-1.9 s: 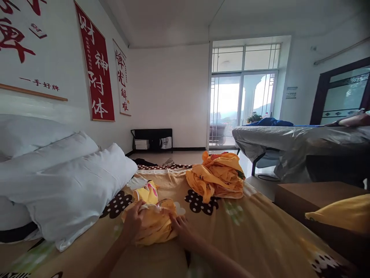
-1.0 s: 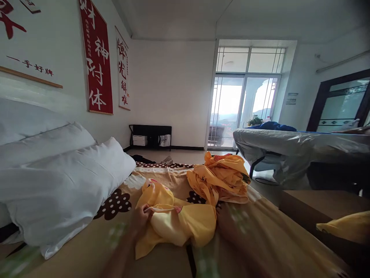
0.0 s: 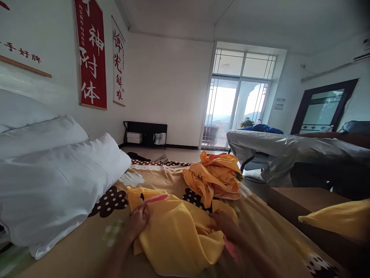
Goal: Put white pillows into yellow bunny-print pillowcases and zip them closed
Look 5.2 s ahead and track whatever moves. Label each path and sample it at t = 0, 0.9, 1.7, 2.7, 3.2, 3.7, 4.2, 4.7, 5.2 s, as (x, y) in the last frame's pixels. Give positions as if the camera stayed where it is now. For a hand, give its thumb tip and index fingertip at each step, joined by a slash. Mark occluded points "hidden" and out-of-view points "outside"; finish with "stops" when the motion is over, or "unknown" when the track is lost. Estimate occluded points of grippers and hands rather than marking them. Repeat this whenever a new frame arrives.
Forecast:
yellow bunny-print pillowcase: (178, 230) (188, 221) (189, 225) (181, 218) (185, 241) (188, 239) (195, 225) (194, 223) (184, 227)
left hand: (145, 213)/(146, 206) (174, 229)/(175, 226) (172, 247)/(173, 246) unknown
right hand: (211, 213)/(215, 213) (211, 194)/(209, 194) (218, 187)/(219, 188) (240, 198)/(240, 200) (246, 196)/(239, 197) (218, 235)/(213, 224) (242, 183)/(241, 185) (240, 180)/(236, 182) (209, 206)/(207, 205)

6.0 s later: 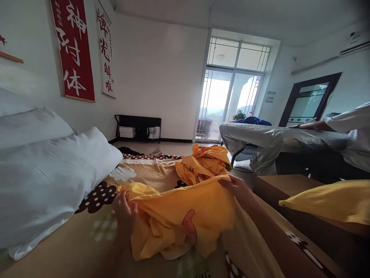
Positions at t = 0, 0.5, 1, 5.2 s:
yellow bunny-print pillowcase: (180, 218) (177, 224) (156, 207) (158, 222)
left hand: (134, 200)/(133, 192) (165, 180)/(162, 191) (152, 115)/(150, 119) unknown
right hand: (216, 181)/(216, 181) (179, 198)/(187, 200) (185, 207)/(185, 207) (222, 220)/(215, 209)

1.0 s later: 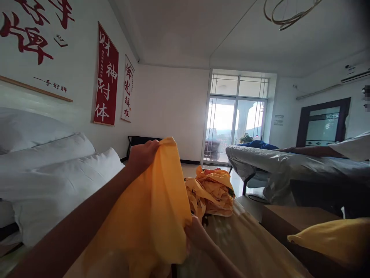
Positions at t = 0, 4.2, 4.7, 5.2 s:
yellow bunny-print pillowcase: (153, 216) (157, 248) (156, 253) (154, 261)
right hand: (181, 226)/(180, 227) (225, 254)/(217, 240) unknown

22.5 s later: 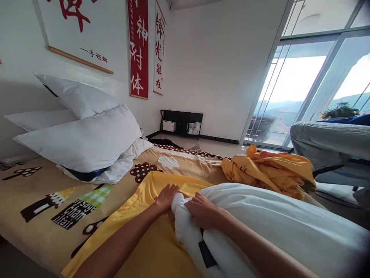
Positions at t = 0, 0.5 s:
yellow bunny-print pillowcase: (151, 234) (152, 244)
white pillow: (275, 232) (272, 239)
left hand: (178, 197)/(181, 196) (174, 187)/(177, 189)
right hand: (196, 215)/(193, 215) (174, 204)/(173, 204)

